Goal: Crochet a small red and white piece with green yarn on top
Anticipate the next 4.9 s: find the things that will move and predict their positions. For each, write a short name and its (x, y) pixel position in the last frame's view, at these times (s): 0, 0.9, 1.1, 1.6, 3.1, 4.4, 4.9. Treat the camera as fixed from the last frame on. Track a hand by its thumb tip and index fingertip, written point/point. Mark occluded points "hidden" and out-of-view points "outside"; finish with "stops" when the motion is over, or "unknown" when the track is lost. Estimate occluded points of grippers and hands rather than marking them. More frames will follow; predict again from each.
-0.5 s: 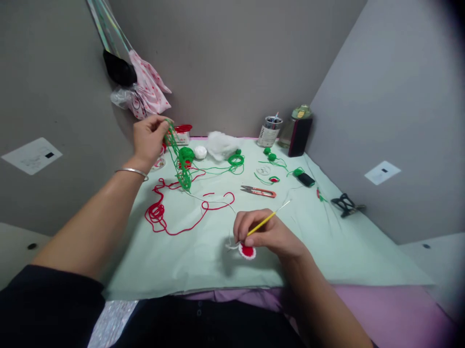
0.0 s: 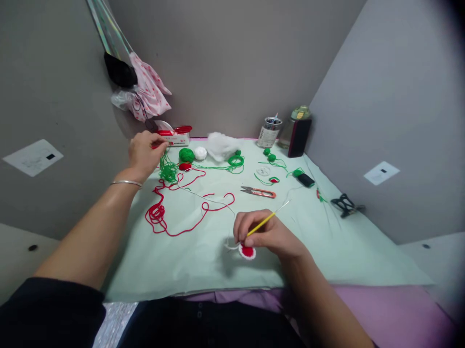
yellow crochet hook: (262, 223) (264, 224) (264, 226) (259, 222) (256, 225) (222, 260) (222, 260)
red and white crochet piece: (247, 251) (249, 253) (249, 256) (246, 250) (243, 251) (219, 238) (219, 238)
coiled green yarn: (236, 161) (236, 162) (238, 163) (232, 164) (219, 191) (207, 200) (218, 190)
loose tangle of green yarn: (177, 170) (171, 174) (171, 174) (171, 174) (171, 174) (167, 168) (161, 165)
right hand: (242, 248)/(242, 241) (245, 249)/(245, 240) (246, 252)/(245, 244) (240, 247)/(240, 240) (236, 248)/(237, 242) (191, 181)/(191, 181) (242, 127)/(244, 131)

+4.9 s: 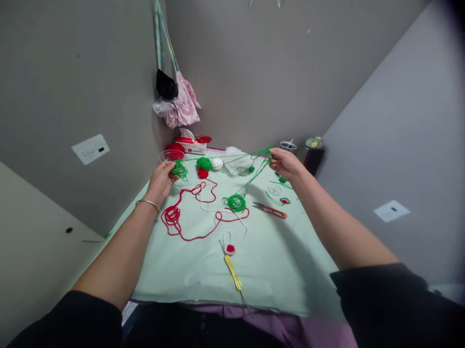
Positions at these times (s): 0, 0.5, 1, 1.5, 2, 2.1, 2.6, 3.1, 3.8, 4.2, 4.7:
yellow crochet hook: (233, 273) (233, 273) (233, 273) (233, 273) (233, 273) (233, 273) (233, 273) (233, 279) (281, 244) (275, 247) (292, 245)
red and white crochet piece: (230, 249) (230, 249) (230, 249) (230, 249) (230, 249) (230, 249) (230, 249) (230, 249) (249, 235) (252, 235) (259, 230)
coiled green yarn: (236, 202) (238, 202) (237, 203) (237, 202) (239, 201) (238, 202) (239, 203) (242, 203) (246, 205) stops
right hand: (265, 147)/(266, 151) (261, 150)/(267, 154) (247, 146)/(253, 150) (250, 151)/(252, 153) (201, 202)/(192, 202) (197, 205)/(192, 206) (225, 240)/(224, 249) (235, 276)/(235, 277) (267, 238)/(270, 237) (262, 238)/(269, 238) (273, 232)/(271, 230)

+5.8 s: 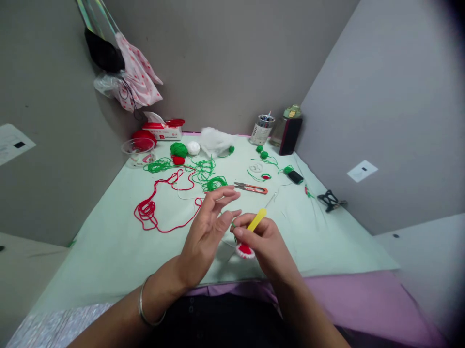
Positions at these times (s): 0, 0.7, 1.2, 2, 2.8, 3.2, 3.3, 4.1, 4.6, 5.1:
yellow crochet hook: (257, 219) (276, 221) (267, 260) (284, 262) (280, 246) (276, 230) (282, 236) (279, 228) (284, 218) (279, 227)
red and white crochet piece: (246, 250) (252, 239) (236, 231) (245, 231) (244, 229) (247, 231) (247, 231) (240, 232) (233, 232) (242, 230)
left hand: (229, 206)/(238, 196) (233, 203)/(234, 191) (246, 230)/(241, 196) (248, 234)/(250, 207) (251, 234)/(248, 205) (246, 226)/(239, 198) (246, 225)/(239, 198) (243, 222)/(241, 203) (238, 220)/(238, 203) (242, 223)/(232, 194)
right hand: (232, 228)/(232, 229) (250, 225)/(248, 224) (244, 227)/(235, 218) (250, 231)/(246, 225) (249, 226)/(246, 221) (252, 222)/(246, 218) (253, 223)/(243, 219) (254, 223)/(247, 219) (268, 214)/(257, 220) (254, 220)/(243, 220)

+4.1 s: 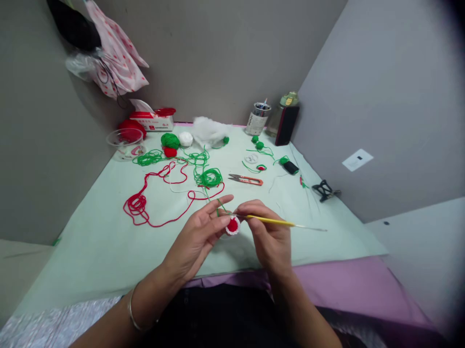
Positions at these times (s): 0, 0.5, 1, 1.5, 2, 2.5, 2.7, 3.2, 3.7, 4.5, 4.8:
yellow crochet hook: (272, 220) (278, 210) (272, 220) (283, 215) (274, 211) (289, 221) (290, 227) (285, 248) (279, 251) (263, 217) (261, 216)
red and white crochet piece: (232, 225) (226, 225) (234, 223) (224, 224) (234, 226) (232, 226) (232, 226) (229, 225) (234, 227) (246, 234) (241, 235)
left hand: (235, 215)/(234, 196) (230, 213)/(231, 195) (234, 216)/(224, 187) (231, 212)/(231, 197) (237, 222)/(235, 198) (235, 221)/(235, 200) (235, 221)/(235, 201) (233, 222)/(233, 206) (237, 223)/(231, 201) (227, 220)/(233, 204) (225, 219)/(236, 217)
right hand: (247, 216)/(239, 212) (261, 206)/(249, 212) (246, 213)/(235, 213) (255, 210)/(244, 212) (256, 207)/(246, 212) (263, 217)/(250, 223) (260, 222)/(246, 226) (249, 232)/(237, 232) (247, 230)/(236, 226) (246, 225)/(245, 226) (241, 226)/(240, 227)

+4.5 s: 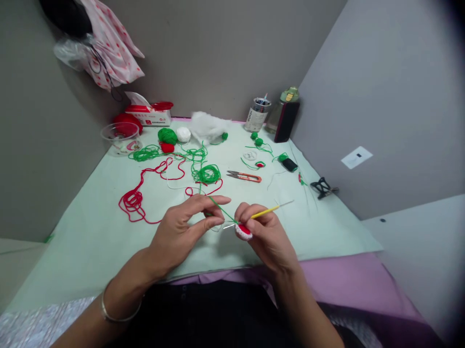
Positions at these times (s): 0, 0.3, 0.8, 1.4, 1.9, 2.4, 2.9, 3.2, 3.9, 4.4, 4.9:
yellow crochet hook: (262, 214) (260, 212) (276, 238) (269, 264) (270, 240) (277, 244) (277, 220) (269, 226) (273, 216) (276, 208) (284, 250)
red and white crochet piece: (244, 231) (239, 232) (237, 220) (233, 222) (232, 224) (232, 228) (232, 227) (229, 221) stops
left hand: (225, 217)/(231, 200) (223, 215)/(234, 213) (228, 211)/(232, 203) (235, 217)/(230, 192) (235, 214)/(233, 191) (236, 217)/(236, 196) (234, 221)/(236, 199) (235, 218)/(230, 194) (238, 221)/(234, 199) (230, 215)/(234, 205) (229, 215)/(230, 201)
right hand: (245, 221)/(243, 223) (239, 223)/(238, 224) (240, 218)/(233, 215) (239, 226)/(234, 220) (238, 223)/(232, 220) (242, 226)/(235, 219) (249, 216)/(242, 217) (237, 220)/(229, 215) (246, 212)/(240, 211) (259, 208)/(249, 215) (247, 229)/(234, 227)

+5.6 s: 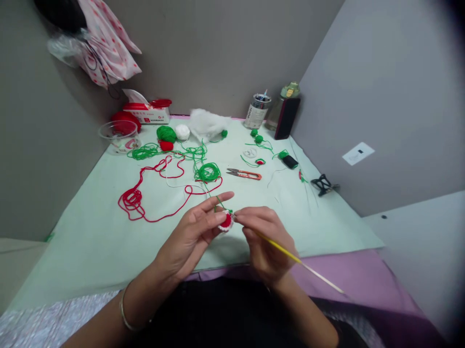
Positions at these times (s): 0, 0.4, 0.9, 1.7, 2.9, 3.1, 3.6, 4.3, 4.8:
yellow crochet hook: (280, 248) (273, 259) (277, 225) (291, 242) (258, 279) (277, 258) (274, 225) (276, 216) (272, 223)
red and white crochet piece: (226, 222) (230, 219) (237, 223) (231, 233) (234, 229) (229, 234) (234, 229) (234, 228) (228, 224)
left hand: (231, 212)/(234, 193) (235, 217)/(231, 197) (232, 219)/(233, 194) (220, 214)/(233, 201) (234, 222)/(233, 194) (234, 220)/(235, 195) (235, 222)/(235, 195) (234, 218)/(234, 200) (238, 216)/(233, 189)
right hand: (244, 226)/(231, 217) (238, 226)/(228, 222) (248, 219)/(241, 217) (247, 234)/(235, 233) (234, 234)/(225, 223) (238, 234)/(229, 224) (247, 219)/(238, 218) (249, 212)/(241, 213) (245, 217)/(237, 214)

